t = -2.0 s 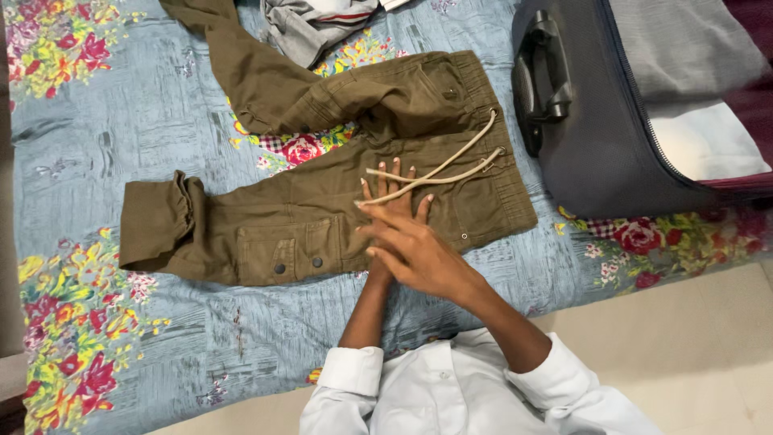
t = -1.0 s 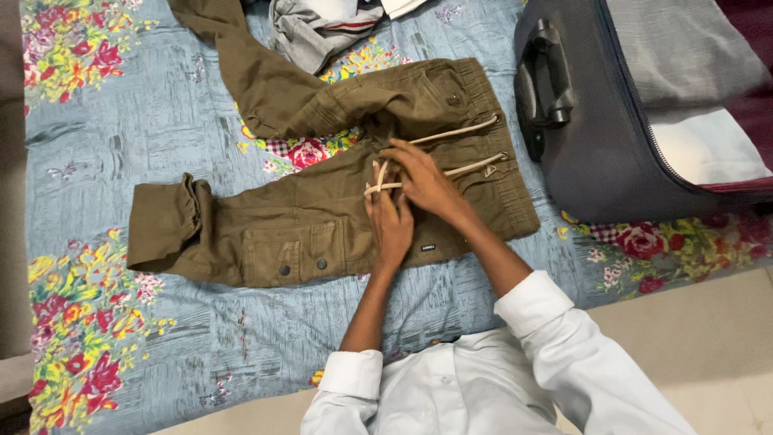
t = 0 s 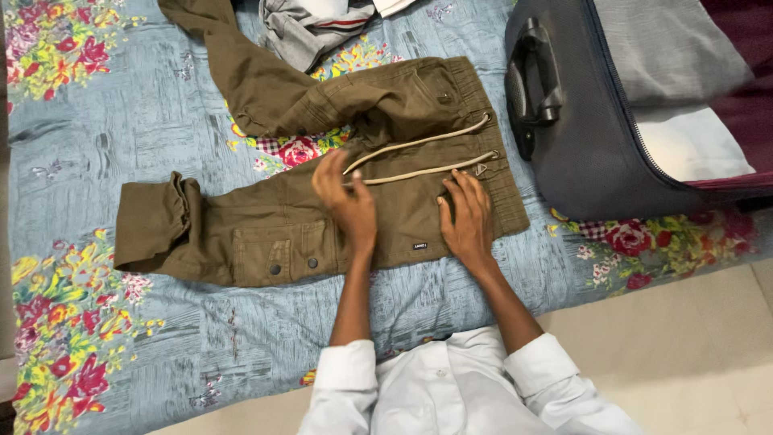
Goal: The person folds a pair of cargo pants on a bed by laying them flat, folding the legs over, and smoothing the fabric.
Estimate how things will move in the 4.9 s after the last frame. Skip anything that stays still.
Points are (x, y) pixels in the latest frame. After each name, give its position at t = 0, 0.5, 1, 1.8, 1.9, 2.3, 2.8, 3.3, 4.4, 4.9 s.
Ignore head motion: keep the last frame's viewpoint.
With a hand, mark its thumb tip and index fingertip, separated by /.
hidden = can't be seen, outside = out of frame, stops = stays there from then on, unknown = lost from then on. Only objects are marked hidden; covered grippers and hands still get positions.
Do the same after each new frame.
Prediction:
left hand: (357, 176)/(346, 154) (351, 137)/(353, 131) (419, 191)/(424, 168) (433, 219)/(432, 195) (433, 221)/(431, 198) (429, 217)/(425, 196) (404, 228)/(379, 198) (363, 220)/(351, 193) (336, 193)/(309, 168) (328, 196)/(303, 175)
right hand: (443, 199)/(448, 179) (443, 199)/(447, 182) (443, 201)/(446, 183) (453, 209)/(459, 183) (453, 208)/(459, 183) (434, 196)/(434, 177) (418, 208)/(410, 185) (376, 224)/(373, 191) (341, 191)/(334, 165) (336, 193)/(332, 163)

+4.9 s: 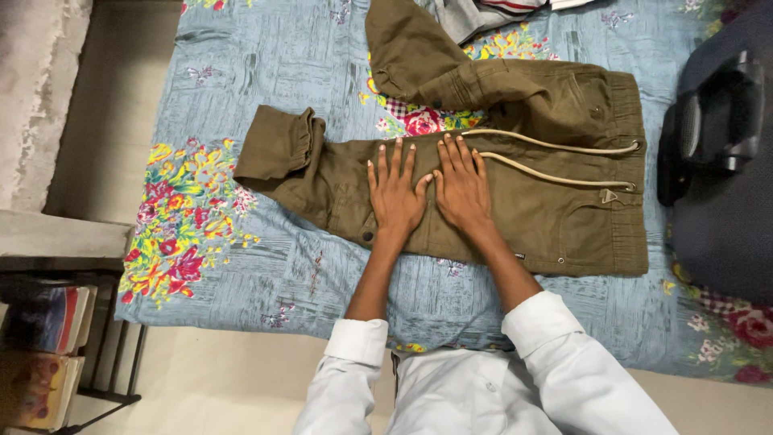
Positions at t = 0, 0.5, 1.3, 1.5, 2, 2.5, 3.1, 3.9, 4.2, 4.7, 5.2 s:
left hand: (429, 173)/(411, 145) (410, 169)/(393, 143) (320, 183)/(307, 171) (322, 188)/(296, 175) (301, 186)/(283, 179) (288, 187)/(242, 171) (281, 200)/(253, 184) (323, 148)/(311, 133) (262, 148)/(265, 135) (295, 159)/(288, 149) (260, 169)/(256, 150)
right hand: (437, 173)/(442, 142) (434, 175)/(442, 145) (394, 188)/(402, 159) stops

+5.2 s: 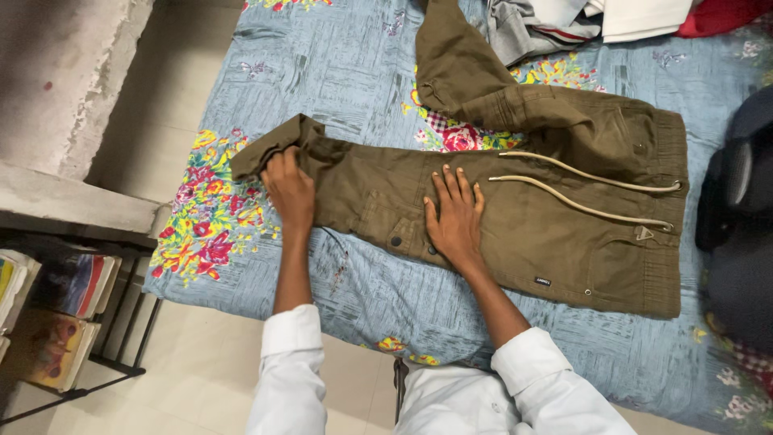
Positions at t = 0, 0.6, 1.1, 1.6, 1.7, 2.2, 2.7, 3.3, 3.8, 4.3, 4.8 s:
left hand: (296, 167)/(294, 149) (373, 177)/(366, 153) (361, 181)/(350, 158) (355, 181)/(350, 161) (355, 180)/(350, 162) (358, 180)/(354, 162) (358, 181)/(351, 160) (287, 149)/(262, 117) (285, 147)/(267, 138) (298, 152)/(268, 146) (288, 158)/(278, 149)
right hand: (427, 199)/(437, 174) (410, 195)/(407, 170) (400, 157)/(397, 140) (393, 139)/(397, 136) (394, 137)/(397, 134) (373, 141)/(378, 137) (370, 169)/(358, 152) stops

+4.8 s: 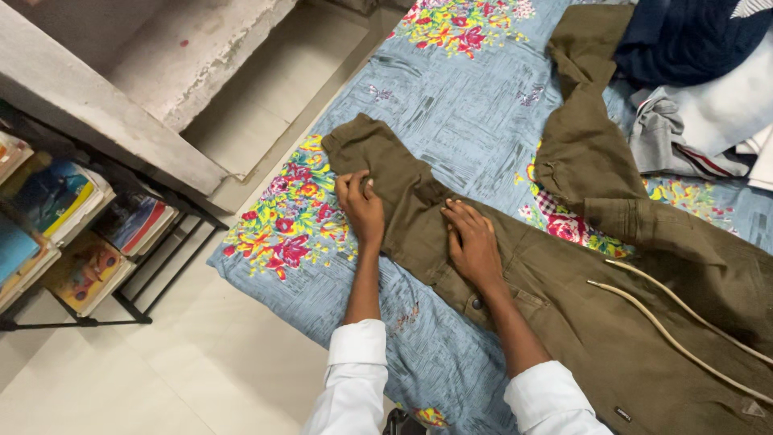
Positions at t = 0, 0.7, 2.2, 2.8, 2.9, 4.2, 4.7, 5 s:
olive green cargo pants: (598, 278) (597, 275) (597, 277) (594, 280) (594, 280) (594, 280) (594, 280) (566, 273)
left hand: (370, 185)/(365, 174) (382, 183)/(384, 167) (366, 149)/(330, 126) (446, 188)/(425, 161) (445, 187)/(425, 160) (552, 276)/(538, 232) (634, 339)/(630, 299) (629, 335)/(623, 295)
right hand: (451, 228)/(444, 211) (452, 227)/(444, 210) (456, 226)/(449, 207) (455, 229)/(452, 207) (454, 230)/(453, 208) (629, 382)/(654, 346) outside outside

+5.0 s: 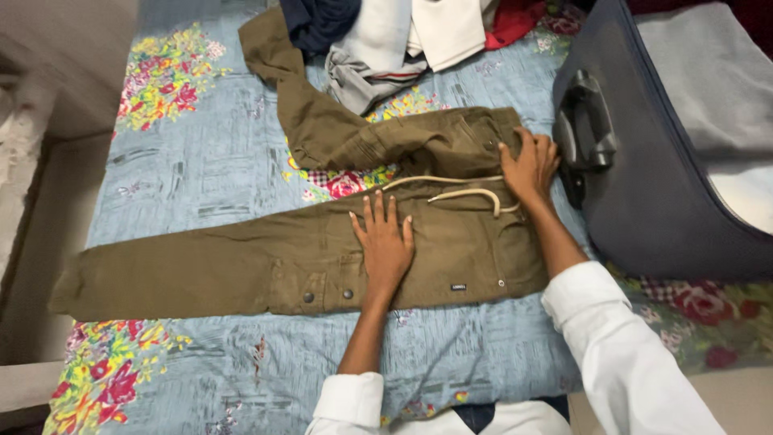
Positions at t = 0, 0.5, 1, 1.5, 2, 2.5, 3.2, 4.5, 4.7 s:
left hand: (407, 218)/(388, 196) (348, 157)/(338, 152) (320, 147)/(310, 150) (320, 143)/(300, 140) (365, 160)/(357, 148) (352, 159)/(344, 142) (344, 152)/(345, 148) (317, 161)/(294, 158) (321, 162)/(301, 159)
right hand: (501, 148)/(518, 129) (505, 142)/(520, 120) (498, 142)/(506, 124) (370, 142)/(364, 126) (390, 103)/(392, 94) (384, 132)/(385, 129) (366, 127)/(371, 107) (396, 169)/(404, 138) (432, 131)/(442, 130)

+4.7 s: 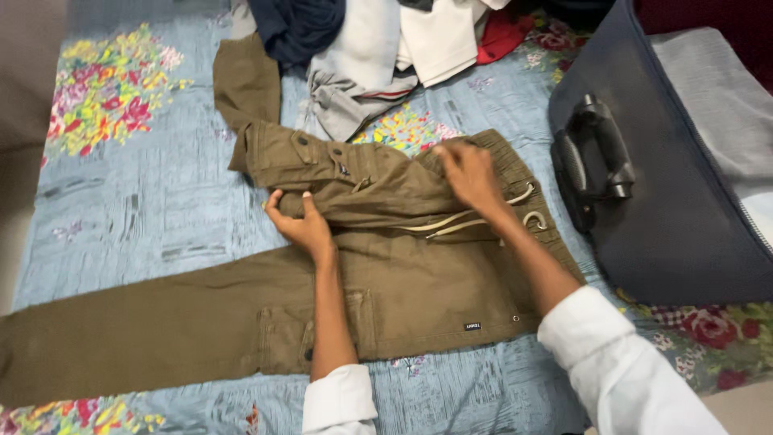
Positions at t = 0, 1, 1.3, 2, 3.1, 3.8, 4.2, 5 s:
left hand: (307, 195)/(282, 193) (324, 199)/(288, 184) (324, 202)/(290, 185) (326, 201)/(290, 189) (405, 215)/(408, 197) stops
right hand: (437, 158)/(443, 155) (465, 158)/(465, 141) (460, 160)/(460, 135) (425, 186)/(428, 163) (480, 157)/(489, 148) (522, 128)/(520, 117) (517, 128)/(518, 121) (510, 130)/(510, 126)

